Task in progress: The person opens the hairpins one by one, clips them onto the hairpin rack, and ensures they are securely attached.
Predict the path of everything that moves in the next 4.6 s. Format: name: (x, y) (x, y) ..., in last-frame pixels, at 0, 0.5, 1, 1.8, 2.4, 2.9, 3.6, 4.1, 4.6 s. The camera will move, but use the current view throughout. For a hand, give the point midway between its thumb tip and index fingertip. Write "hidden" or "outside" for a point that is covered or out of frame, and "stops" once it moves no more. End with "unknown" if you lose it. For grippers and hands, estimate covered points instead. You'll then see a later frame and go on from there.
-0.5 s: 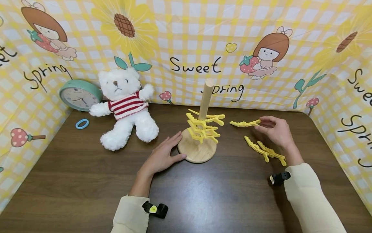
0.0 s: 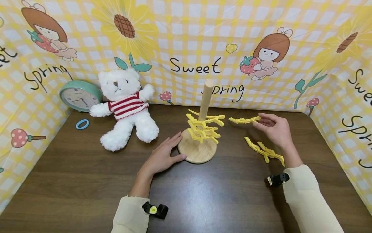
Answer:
yellow hair clip: (244, 120) (241, 114) (241, 110) (238, 106) (227, 112) (215, 115) (204, 114) (207, 111) (207, 112)
right hand: (249, 119) (246, 117) (248, 111) (248, 105) (237, 110) (226, 111) (216, 112) (216, 111) (223, 113)

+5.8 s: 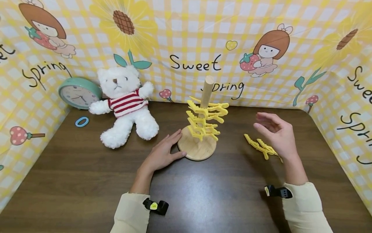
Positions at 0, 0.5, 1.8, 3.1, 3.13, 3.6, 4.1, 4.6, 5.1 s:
yellow hair clip: (269, 149) (269, 149) (273, 150) (272, 138) (272, 137) (269, 125) (263, 121) (253, 119) (250, 113)
right hand: (249, 120) (257, 130) (271, 153) (274, 143) (274, 142) (273, 130) (268, 124) (261, 122) (258, 116)

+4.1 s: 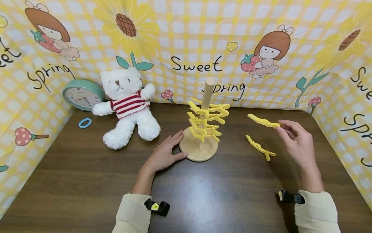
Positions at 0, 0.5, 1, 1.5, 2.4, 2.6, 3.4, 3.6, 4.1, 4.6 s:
yellow hair clip: (264, 122) (254, 120) (251, 113) (246, 106) (217, 105) (212, 104) (211, 100) (211, 100) (213, 101) (214, 102)
right hand: (270, 125) (262, 123) (260, 117) (255, 109) (228, 105) (223, 104) (219, 101) (219, 101) (221, 103) (229, 110)

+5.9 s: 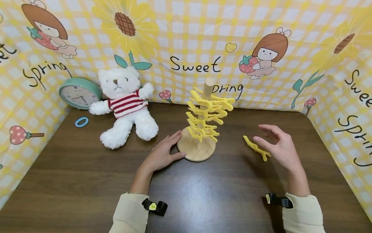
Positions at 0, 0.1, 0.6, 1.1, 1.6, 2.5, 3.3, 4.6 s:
yellow hair clip: (256, 148) (256, 148) (256, 148) (256, 148) (259, 145) (257, 134) (264, 110) (244, 97)
right hand: (249, 133) (249, 134) (251, 143) (256, 148) (259, 156) (259, 140) (271, 116) (252, 101)

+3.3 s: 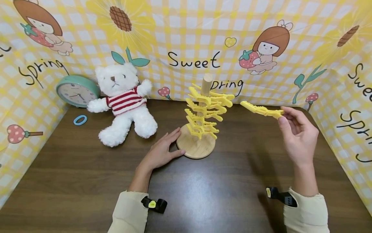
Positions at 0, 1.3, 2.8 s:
yellow hair clip: (262, 110) (241, 96) (211, 90)
right hand: (272, 113) (252, 98) (221, 90)

